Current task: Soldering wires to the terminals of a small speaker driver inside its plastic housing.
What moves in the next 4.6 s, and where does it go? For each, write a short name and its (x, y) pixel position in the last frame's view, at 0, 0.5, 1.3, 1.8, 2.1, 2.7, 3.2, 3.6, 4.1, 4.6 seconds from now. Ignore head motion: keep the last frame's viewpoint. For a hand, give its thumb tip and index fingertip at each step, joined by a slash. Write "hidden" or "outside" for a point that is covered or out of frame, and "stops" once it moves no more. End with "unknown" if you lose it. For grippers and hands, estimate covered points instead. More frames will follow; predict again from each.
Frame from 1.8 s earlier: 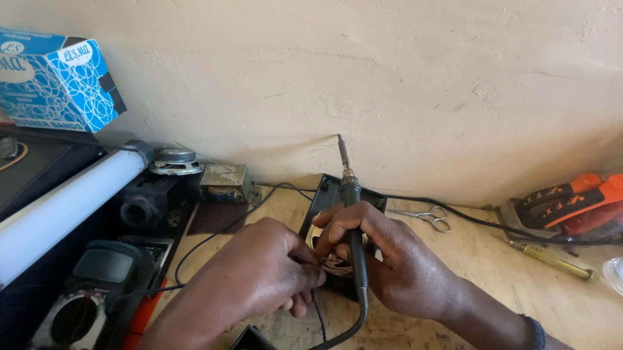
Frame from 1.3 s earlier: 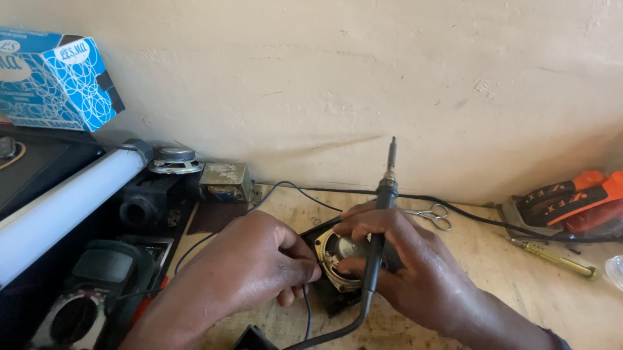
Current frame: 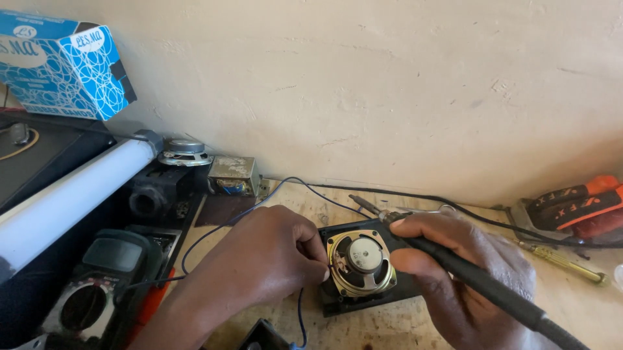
black soldering iron: (446, 259) (446, 260) (441, 268) (441, 268) (441, 268) (441, 271) (437, 272) (427, 271) (412, 180) (383, 171)
left hand: (313, 271)/(315, 287) (313, 270)/(309, 289) (319, 267)/(317, 283) (316, 266)/(320, 278) (314, 267)/(321, 274) (318, 268)/(318, 277) (319, 272)/(318, 279) (318, 269)/(321, 281) (320, 274)/(318, 286) (318, 273)/(314, 276)
right hand: (401, 257)/(403, 227) (405, 250)/(395, 237) (404, 249)/(396, 250) (403, 252)/(396, 250) (405, 254)/(396, 250) (403, 254)/(395, 253) (398, 257)/(393, 258) (389, 257)/(388, 257) (379, 178)/(378, 210) (351, 175)/(353, 209)

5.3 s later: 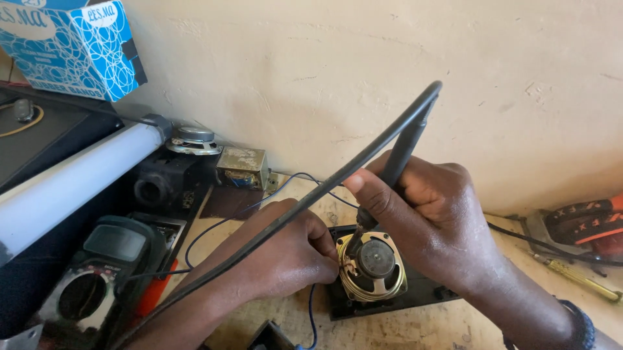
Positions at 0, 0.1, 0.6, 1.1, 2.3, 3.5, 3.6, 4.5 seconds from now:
black soldering iron: (392, 173) (393, 173) (390, 176) (390, 178) (386, 179) (388, 185) (389, 186) (393, 189)
right hand: (355, 179)/(381, 213) (355, 181)/(371, 210) (354, 185)/(363, 207) (353, 185)/(386, 216) (349, 193)/(354, 201) (356, 190)/(414, 224) (353, 191)/(410, 225) (356, 193)/(367, 220)

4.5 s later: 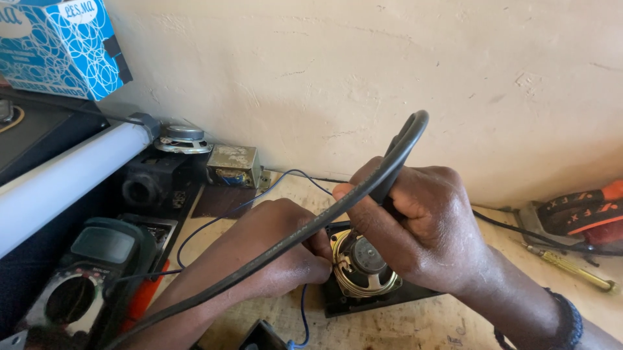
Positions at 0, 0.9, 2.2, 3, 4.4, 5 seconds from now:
black soldering iron: (384, 185) (390, 185) (388, 188) (392, 199) stops
left hand: (316, 272)/(319, 281) (317, 271)/(305, 277) (325, 272)/(321, 278) (331, 267)/(324, 279) (324, 271)/(323, 277) (323, 271)/(321, 277)
right hand: (346, 189)/(358, 216) (344, 198)/(352, 208) (349, 200)/(352, 217) (352, 206)/(357, 226) stops

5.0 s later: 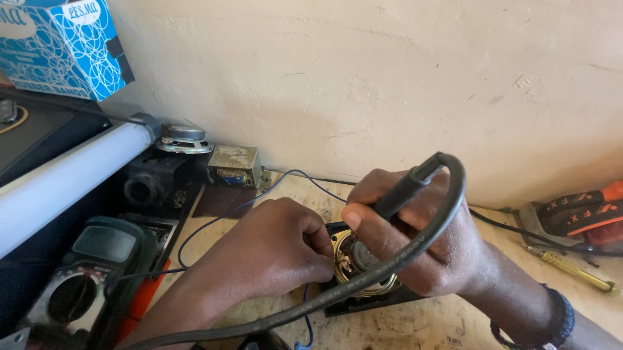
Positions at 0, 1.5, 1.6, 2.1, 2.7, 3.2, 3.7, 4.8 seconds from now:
black soldering iron: (394, 200) (399, 203) (400, 203) (401, 203) (395, 208) (395, 212) (396, 212) (403, 210)
short blue wire: (308, 319) (305, 304) stops

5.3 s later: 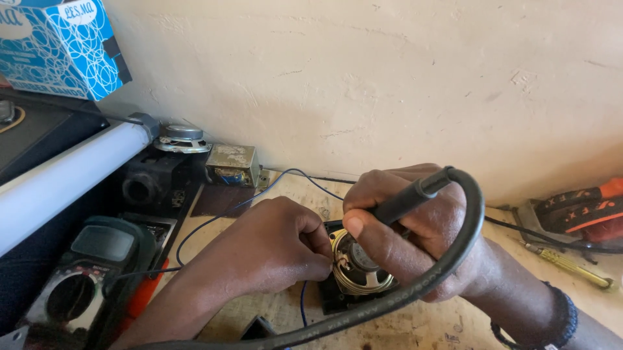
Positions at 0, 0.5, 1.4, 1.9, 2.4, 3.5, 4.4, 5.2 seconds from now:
black soldering iron: (395, 208) (398, 206) (393, 207) (391, 214) (391, 214) (401, 210) (402, 208) (405, 183)
right hand: (352, 214)/(351, 225) (356, 212)/(355, 222) (352, 215)/(352, 224) (348, 218)/(353, 229) (345, 220)/(351, 228) (350, 211)/(359, 222) (353, 208)/(357, 219) (365, 182)/(360, 192)

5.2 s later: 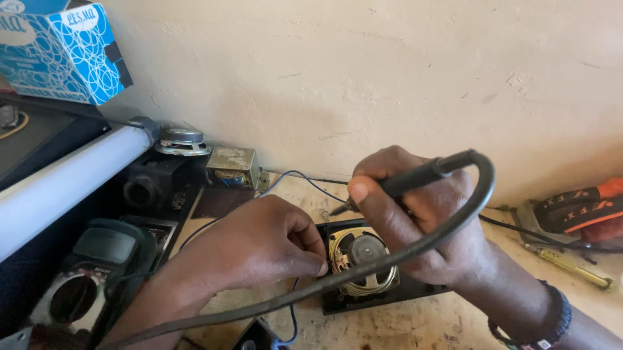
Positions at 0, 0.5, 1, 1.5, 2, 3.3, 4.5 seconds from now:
black soldering iron: (401, 184) (395, 166) (405, 168) (420, 156) (418, 157) (416, 165) (379, 224)
short blue wire: (293, 311) (314, 306) (332, 316) (332, 316) (332, 316) (332, 316) (314, 304)
left hand: (321, 269)/(318, 272) (327, 258)/(313, 277) (292, 209)/(299, 225) (308, 204)/(324, 217) (318, 204)/(319, 215) (332, 278)/(329, 304) (329, 266)/(327, 264)
right hand: (361, 183)/(357, 193) (364, 162)/(358, 174) (374, 159)/(367, 174) (388, 149)/(380, 166) (384, 150)/(372, 175) (378, 160)/(368, 192) (348, 244)/(338, 221)

